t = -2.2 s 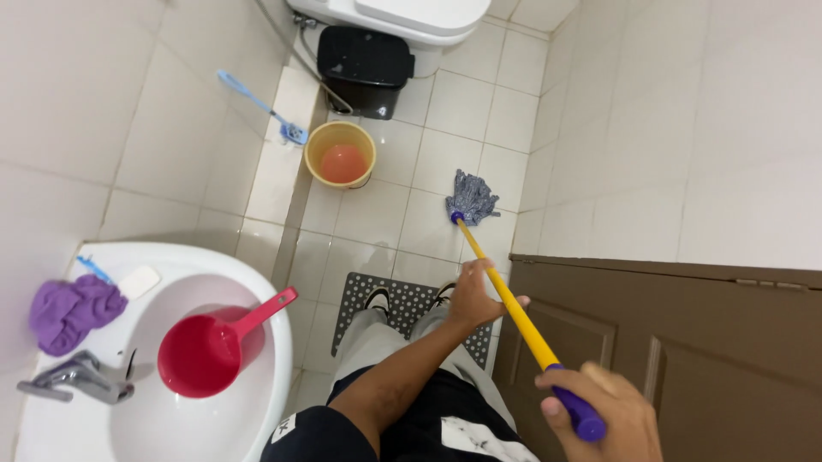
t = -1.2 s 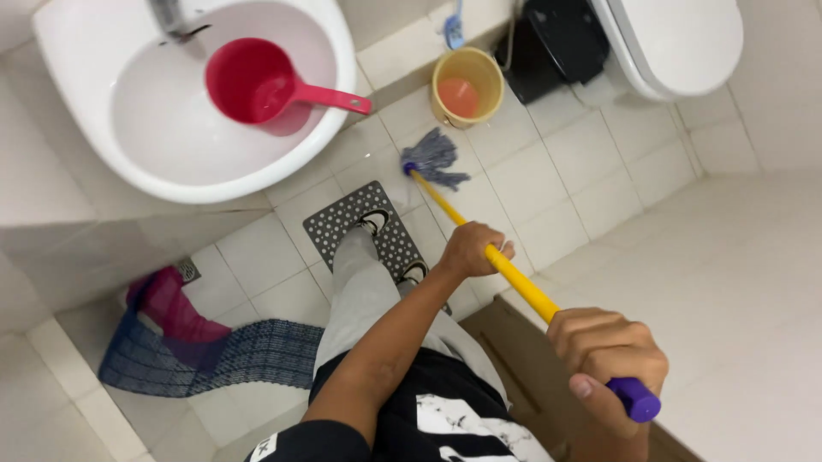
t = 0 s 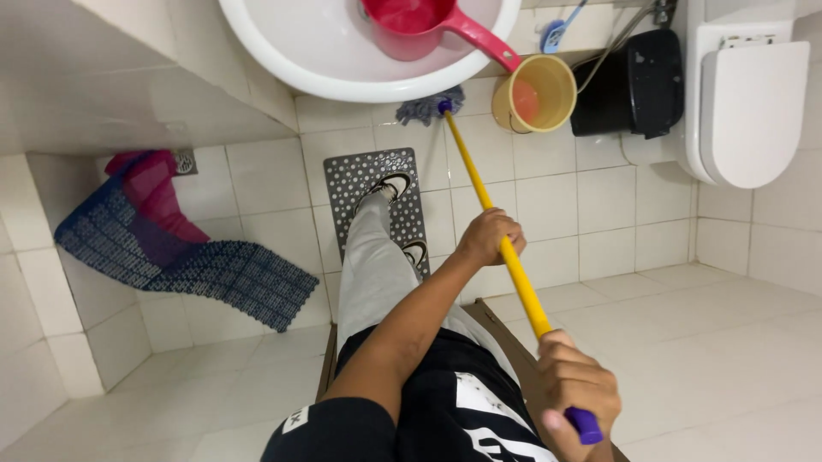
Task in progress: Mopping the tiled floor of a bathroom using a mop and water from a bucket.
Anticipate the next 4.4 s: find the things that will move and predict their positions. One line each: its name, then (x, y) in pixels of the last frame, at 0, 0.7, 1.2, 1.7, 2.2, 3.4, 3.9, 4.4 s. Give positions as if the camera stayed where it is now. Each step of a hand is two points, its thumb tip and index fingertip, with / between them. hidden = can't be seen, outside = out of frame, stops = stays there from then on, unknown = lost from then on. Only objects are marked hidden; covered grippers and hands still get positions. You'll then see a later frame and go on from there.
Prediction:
yellow-handled string mop: (483, 195) (350, 216) (421, 199) (429, 196) (360, 196) (380, 166) (539, 205) (606, 314)
left hand: (515, 236)/(500, 240) (411, 240)/(399, 251) (474, 231)/(463, 239) (491, 228)/(477, 232) (436, 226)/(425, 232) (411, 205)/(390, 213) (511, 249)/(495, 246) (545, 335)/(532, 326)
right hand: (539, 403)/(559, 408) (482, 392)/(497, 381) (523, 394)/(542, 398) (573, 370)/(580, 369) (501, 359)/(521, 365) (477, 317)/(507, 318) (592, 399)/(613, 406) outside

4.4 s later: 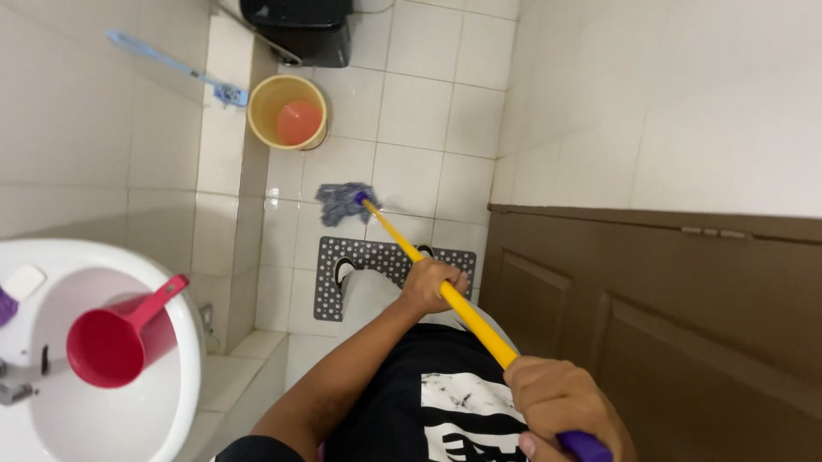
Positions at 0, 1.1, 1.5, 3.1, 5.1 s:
yellow-handled string mop: (411, 252) (345, 344) (475, 354) (534, 158) (485, 125)
left hand: (464, 274)/(444, 287) (391, 362)/(369, 370) (493, 379)/(473, 380) (517, 279)/(531, 269) (474, 206)/(478, 202)
right hand: (525, 443)/(566, 434) outside outside (501, 292)/(505, 290) (474, 260)/(479, 259)

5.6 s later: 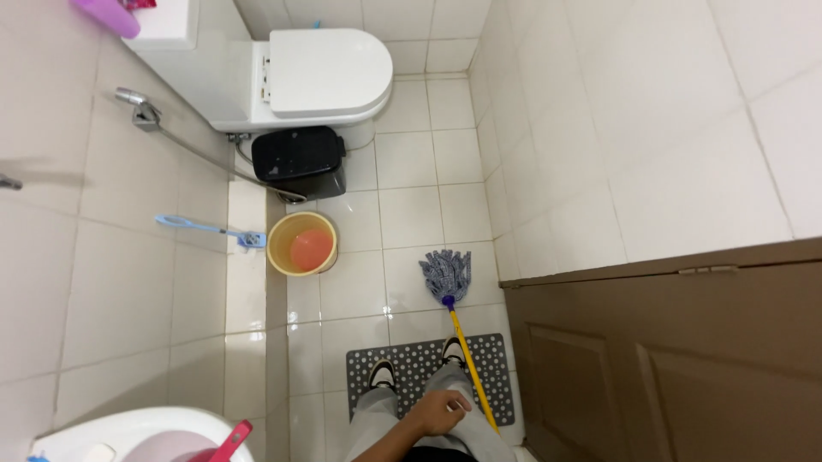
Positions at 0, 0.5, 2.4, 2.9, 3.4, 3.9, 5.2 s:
yellow-handled string mop: (470, 270) (468, 294) (434, 170) (456, 271) (474, 355) (437, 235) (479, 354)
left hand: (460, 416)/(466, 415) (466, 383)/(469, 384) (466, 247)/(465, 245) (447, 340)/(453, 336) (467, 388)/(469, 386) (469, 375)/(473, 370) (440, 393)/(444, 389)

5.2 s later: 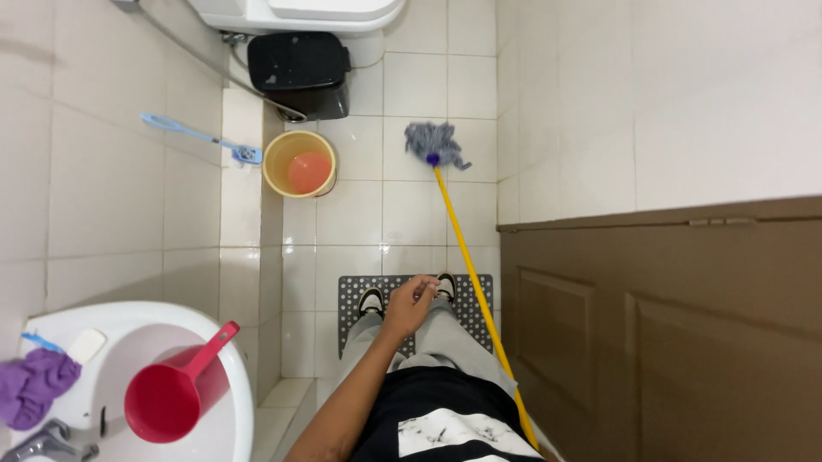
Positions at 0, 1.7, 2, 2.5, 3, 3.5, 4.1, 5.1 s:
yellow-handled string mop: (471, 272) hidden (493, 139) (475, 226) (480, 310) (451, 181) (396, 198) (418, 106)
left hand: (432, 285)/(436, 283) (478, 303)/(482, 303) (468, 284)/(471, 284) (441, 313)/(445, 312) (452, 314)/(456, 315) (448, 265)/(448, 277) (370, 304)/(381, 317) (405, 202)/(401, 210)

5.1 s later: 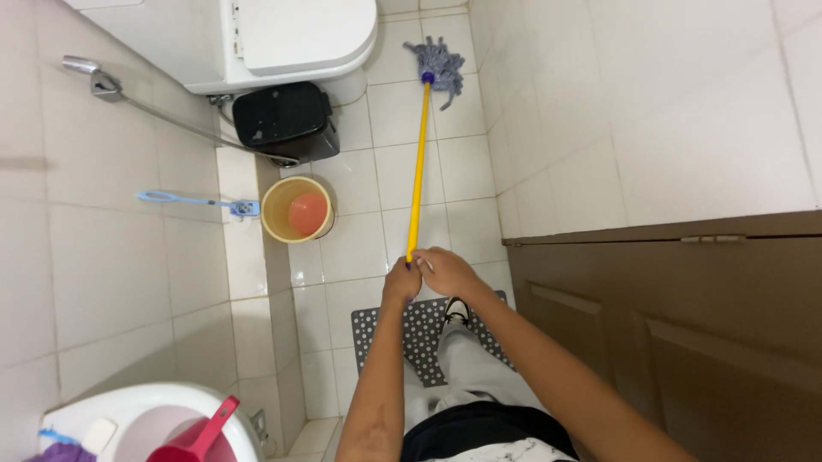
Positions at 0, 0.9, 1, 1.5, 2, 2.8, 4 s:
yellow-handled string mop: (420, 160) (404, 330) (407, 309) (473, 189) (504, 299) (476, 189) (511, 329)
left hand: (416, 262)/(412, 268) (382, 433)/(379, 440) (383, 431)/(379, 437) (475, 283)/(474, 289) (464, 395)/(467, 389) (471, 307)/(470, 293) (466, 363)/(473, 361)
right hand: (418, 264)/(413, 261) (433, 326)/(432, 323) (440, 316)/(440, 313) (474, 278)/(466, 283) (540, 461)/outside (464, 284)/(459, 294) outside

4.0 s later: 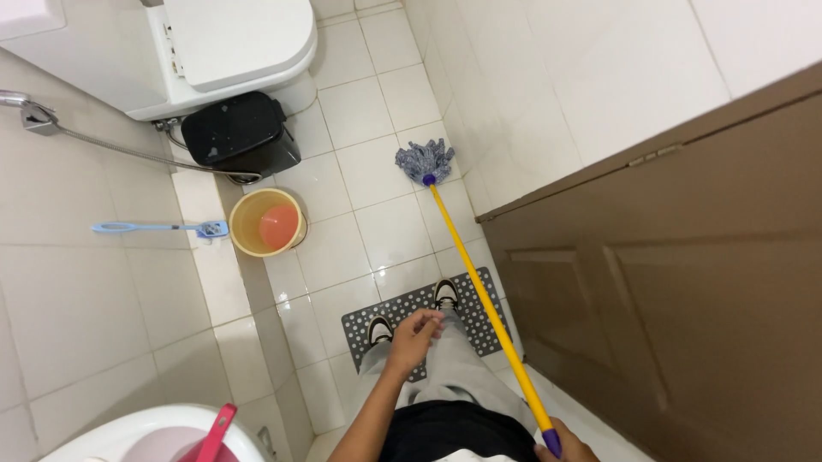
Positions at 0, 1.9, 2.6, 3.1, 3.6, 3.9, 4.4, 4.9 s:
yellow-handled string mop: (479, 285) (471, 239) (402, 146) (394, 130) (387, 114) (382, 104) (332, 254) (328, 320)
left hand: (435, 319)/(442, 316) (454, 285)/(459, 282) (420, 277)/(422, 260) (393, 330)/(398, 327) (422, 262)/(425, 260) (404, 253)/(407, 249) (333, 360)/(348, 377) (305, 417)/(310, 425)
right hand: (537, 443)/(543, 416) (541, 373)/(545, 368) (441, 246)/(427, 241) unknown

